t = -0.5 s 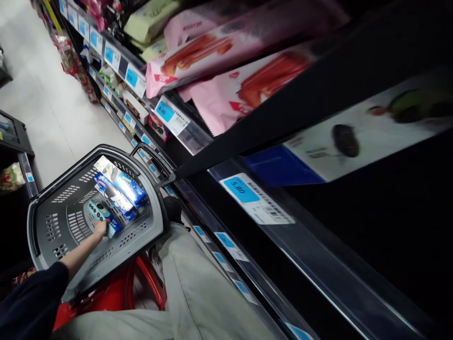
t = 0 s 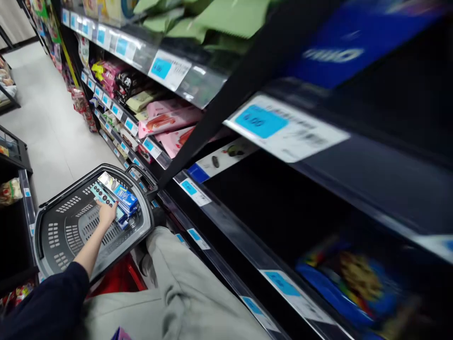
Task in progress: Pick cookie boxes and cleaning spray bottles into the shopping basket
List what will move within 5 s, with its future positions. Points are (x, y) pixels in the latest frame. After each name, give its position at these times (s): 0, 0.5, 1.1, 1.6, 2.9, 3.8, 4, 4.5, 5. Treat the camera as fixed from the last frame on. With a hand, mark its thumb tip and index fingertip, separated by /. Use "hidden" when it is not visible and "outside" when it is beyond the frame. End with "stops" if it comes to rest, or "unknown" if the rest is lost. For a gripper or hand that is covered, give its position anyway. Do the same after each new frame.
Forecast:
light teal cookie box: (104, 196) (113, 195) stops
left hand: (116, 199)/(109, 198) (98, 315)/(118, 270) unknown

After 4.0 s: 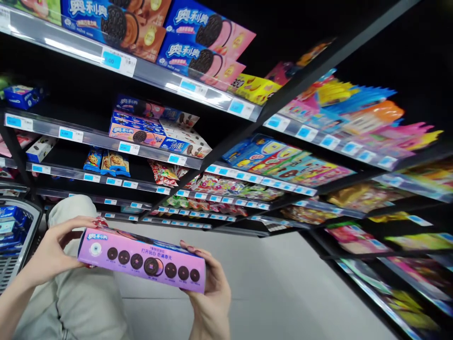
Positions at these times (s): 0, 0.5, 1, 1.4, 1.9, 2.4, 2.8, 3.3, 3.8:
purple and blue Oreo box: (143, 259) (115, 261) (106, 238) (119, 237) (125, 241) (125, 243) (125, 244) (126, 244) (135, 259)
left hand: (92, 259)/(95, 227) (119, 281)/(116, 252) (78, 215)/(78, 197) (81, 211)/(87, 211) (89, 218)/(94, 220) (91, 218)/(94, 224) (92, 219)/(93, 226) (91, 220)/(94, 225) (78, 273)/(91, 224)
right hand: (180, 280)/(194, 253) (117, 245)/(124, 224) (142, 246)/(138, 230) (164, 244)/(154, 230) (164, 240)/(155, 233) (166, 239)/(155, 241) (166, 239)/(155, 241) (168, 241)/(158, 240) (183, 290)/(180, 246)

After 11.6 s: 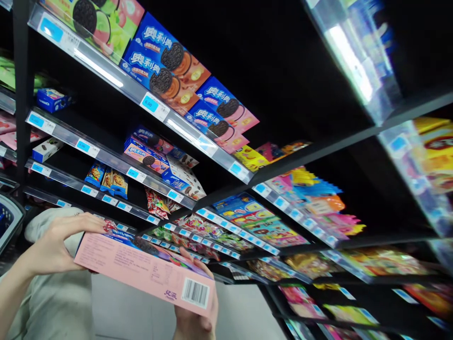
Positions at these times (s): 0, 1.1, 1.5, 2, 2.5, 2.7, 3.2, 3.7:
pink and blue Oreo box: (145, 269) (146, 285) (143, 263) (143, 259) (134, 253) (132, 252) (134, 258) (125, 229)
left hand: (97, 267)/(107, 234) (96, 254)/(104, 224) (99, 258)/(106, 217) (102, 256)/(108, 221) (101, 223)/(95, 226) (102, 224)/(95, 225) (137, 275)/(131, 233) (108, 231)/(103, 209)
right hand: (205, 322)/(196, 261) outside (194, 293)/(186, 261) (193, 278)/(182, 253) (183, 272)/(170, 257) (181, 267)/(168, 257) unknown

